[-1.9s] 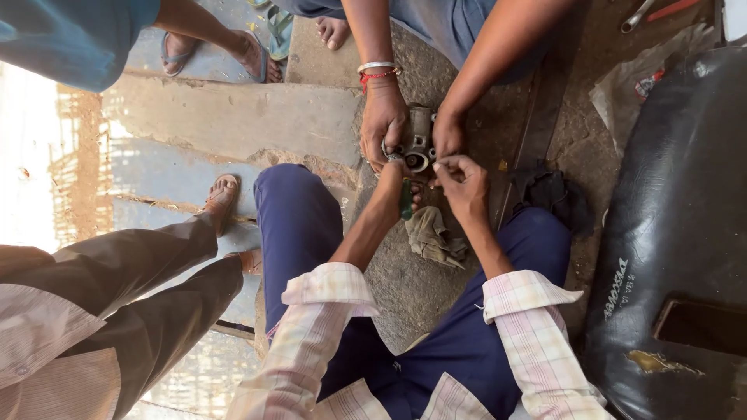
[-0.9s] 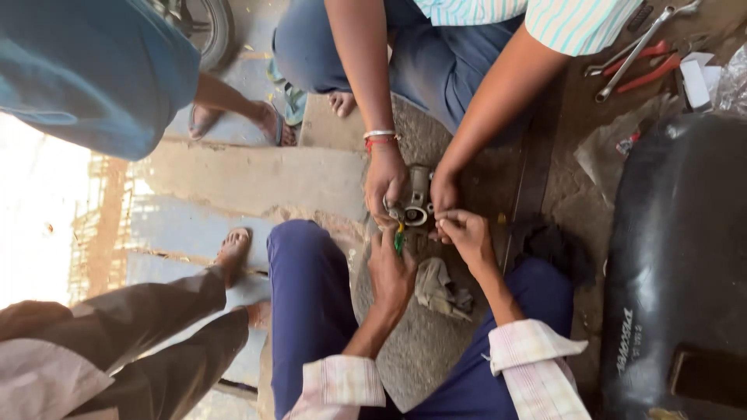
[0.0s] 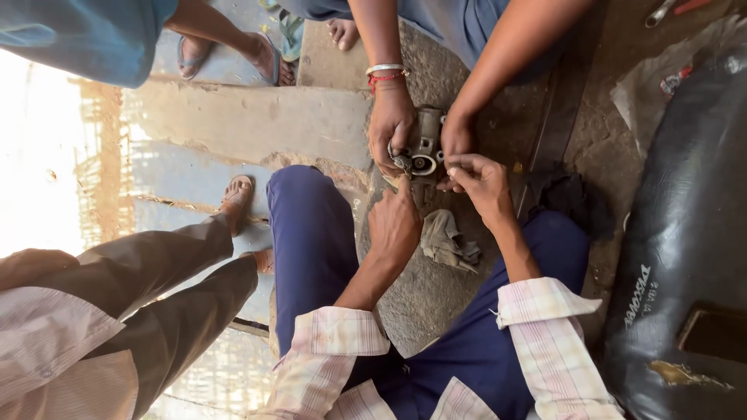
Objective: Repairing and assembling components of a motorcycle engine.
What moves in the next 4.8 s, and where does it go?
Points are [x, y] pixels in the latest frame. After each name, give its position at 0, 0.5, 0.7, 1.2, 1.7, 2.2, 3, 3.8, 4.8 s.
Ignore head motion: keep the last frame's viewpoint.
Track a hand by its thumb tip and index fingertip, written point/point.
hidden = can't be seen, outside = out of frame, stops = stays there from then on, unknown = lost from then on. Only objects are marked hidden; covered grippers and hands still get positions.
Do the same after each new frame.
left hand: [411, 202]/[401, 179] [414, 194]/[408, 189] [423, 205]/[410, 185] [425, 208]/[411, 177] [424, 202]/[411, 179] [408, 174]/[413, 181] [399, 176]/[389, 174] [410, 187]/[404, 180] [419, 186]/[411, 190]
right hand: [453, 169]/[448, 162] [449, 168]/[447, 164] [443, 171]/[441, 164] [442, 170]/[443, 167] [441, 172]/[446, 168] [448, 166]/[452, 162] [452, 160]/[456, 157] [437, 172]/[441, 168] [423, 172]/[427, 174]

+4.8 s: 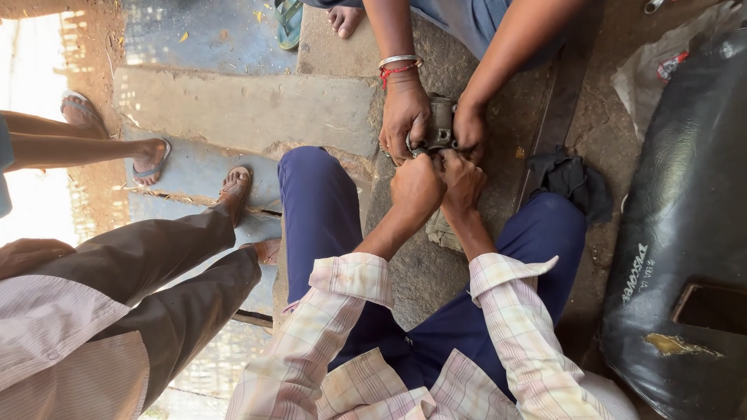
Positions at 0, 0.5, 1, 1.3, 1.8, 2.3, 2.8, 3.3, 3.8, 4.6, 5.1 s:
green and yellow screwdriver: hidden hidden hidden hidden hidden hidden hidden hidden [421, 161] [385, 162] [387, 159]
left hand: [435, 168]/[426, 172] [436, 169]/[429, 173] [438, 163]/[429, 172] [438, 161]/[427, 171] [439, 161]/[426, 171] [440, 167]/[427, 170] [423, 136]/[407, 143] [436, 137]/[416, 122] [418, 157]/[421, 151] [376, 157]/[391, 148] [374, 160]/[387, 152]
right hand: [438, 154]/[441, 156] [436, 151]/[438, 152] [437, 148]/[446, 157] [438, 149]/[452, 156] [437, 148]/[445, 155] [447, 155]/[447, 153] [468, 154]/[472, 148] [438, 159]/[447, 153] [435, 159]/[439, 158] [387, 184]/[431, 156] [427, 158]/[436, 154]

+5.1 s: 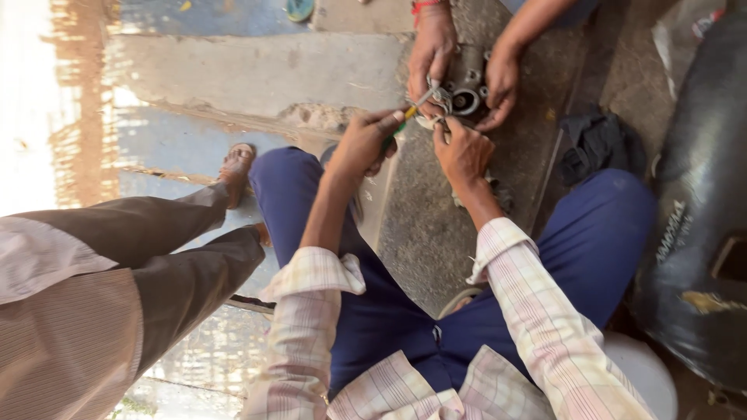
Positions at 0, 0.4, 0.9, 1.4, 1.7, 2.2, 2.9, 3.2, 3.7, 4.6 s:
green and yellow screwdriver: [409, 114] [408, 118] [408, 118] [409, 119] [412, 116] [408, 110] [309, 119] [280, 128] [254, 79] [299, 54]
left hand: [398, 114]/[407, 109] [398, 116]/[410, 110] [399, 116]/[411, 108] [400, 118]/[411, 110] [402, 112]/[411, 107] [398, 107]/[403, 101] [293, 100]/[310, 104] [257, 108]/[282, 114] [237, 87]/[249, 73] [288, 53]/[292, 40]
right hand: [438, 125]/[447, 121] [438, 122]/[446, 121] [434, 126]/[441, 130] [433, 118]/[442, 120] [430, 115]/[442, 117] [435, 110]/[446, 114] [366, 224]/[369, 221] [346, 172]/[349, 173] [325, 171]/[327, 176] [613, 156]/[611, 162]

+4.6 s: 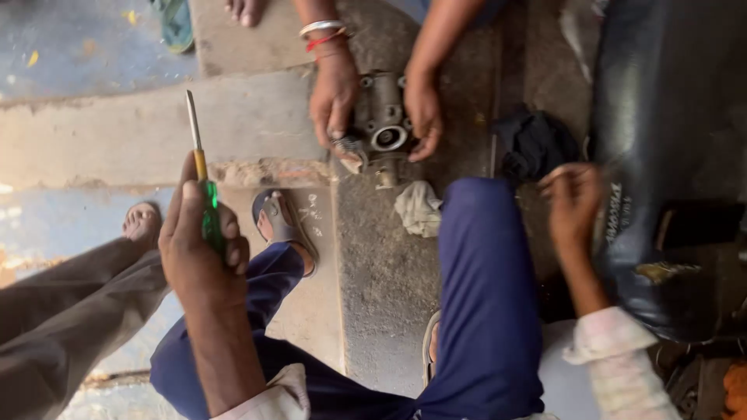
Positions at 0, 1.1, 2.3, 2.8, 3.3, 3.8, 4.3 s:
green and yellow screwdriver: [203, 177] [436, 209] [366, 246] hidden hidden hidden [351, 299]
beige rag: [418, 209] [418, 209] [418, 209] [418, 209] [384, 243] [382, 240] [410, 243]
left hand: [188, 188]/[191, 159] [446, 182]/[467, 195] [344, 242]/[345, 237] [353, 242]/[355, 239] [354, 252]/[355, 245] [359, 247]/[358, 242] [403, 255]/[401, 222]
right hand: [552, 172]/[551, 175] [466, 231]/[473, 218] [433, 176]/[437, 172] [428, 159]/[431, 155] [397, 254]/[373, 232] [397, 247]/[377, 230] [412, 245]/[409, 227]

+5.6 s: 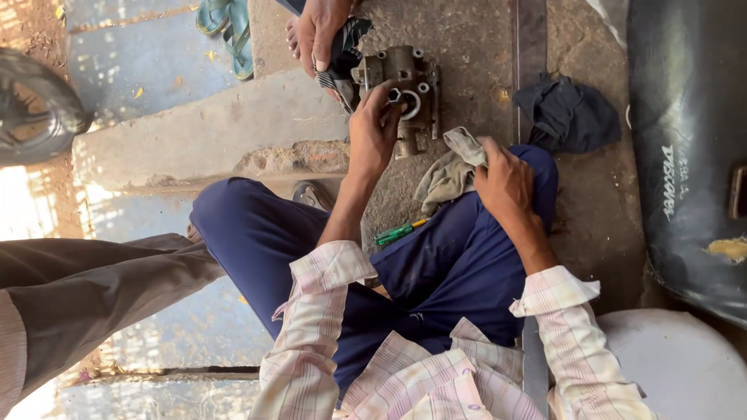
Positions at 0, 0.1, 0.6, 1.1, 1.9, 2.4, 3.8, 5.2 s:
beige rag: [451, 169] [450, 170] [441, 112] stops
tubular metal socket spanner: [394, 96] [404, 97] [409, 98] [408, 101] [405, 105] [410, 110] [470, 126] hidden
left hand: [401, 104]/[396, 80] [403, 104]/[402, 79] [411, 109]/[406, 86] [404, 113]/[401, 90] [408, 117]/[405, 87] [401, 113]/[399, 89] [399, 108]/[399, 89] [421, 183]/[447, 160]
right hand: [480, 163]/[480, 140] [479, 163]/[478, 141] [420, 95]/[434, 82] [371, 40]/[366, 37] [407, 113]/[406, 83] [416, 118]/[417, 94] [472, 114]/[486, 102] [478, 93]/[480, 86]

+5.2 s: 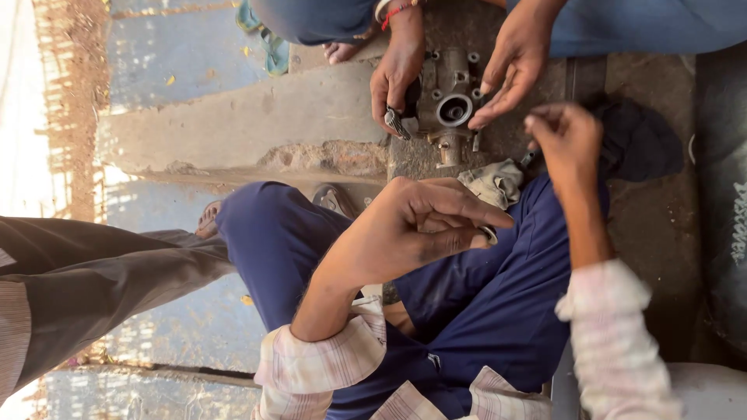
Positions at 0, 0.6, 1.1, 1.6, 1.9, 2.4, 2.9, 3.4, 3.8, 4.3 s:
round valve spring retainer: [488, 236] [459, 195] [452, 186] [449, 184] [454, 185] [457, 194] [466, 188] stops
tiny metal valve collet: hidden [481, 187] [482, 182] [463, 191] [459, 185] hidden hidden hidden hidden hidden
left hand: [472, 237]/[506, 219] [455, 189]/[470, 182] [448, 181]/[460, 175] [447, 182]/[454, 176] [451, 186]/[455, 175] [452, 191]/[458, 183] [455, 182]/[461, 179] stops
right hand: [529, 120]/[532, 112] [487, 185]/[481, 178] [489, 181]/[479, 179] [471, 194]/[472, 188] [462, 190]/[469, 183] [463, 191]/[474, 184] [474, 194]/[476, 185] stops

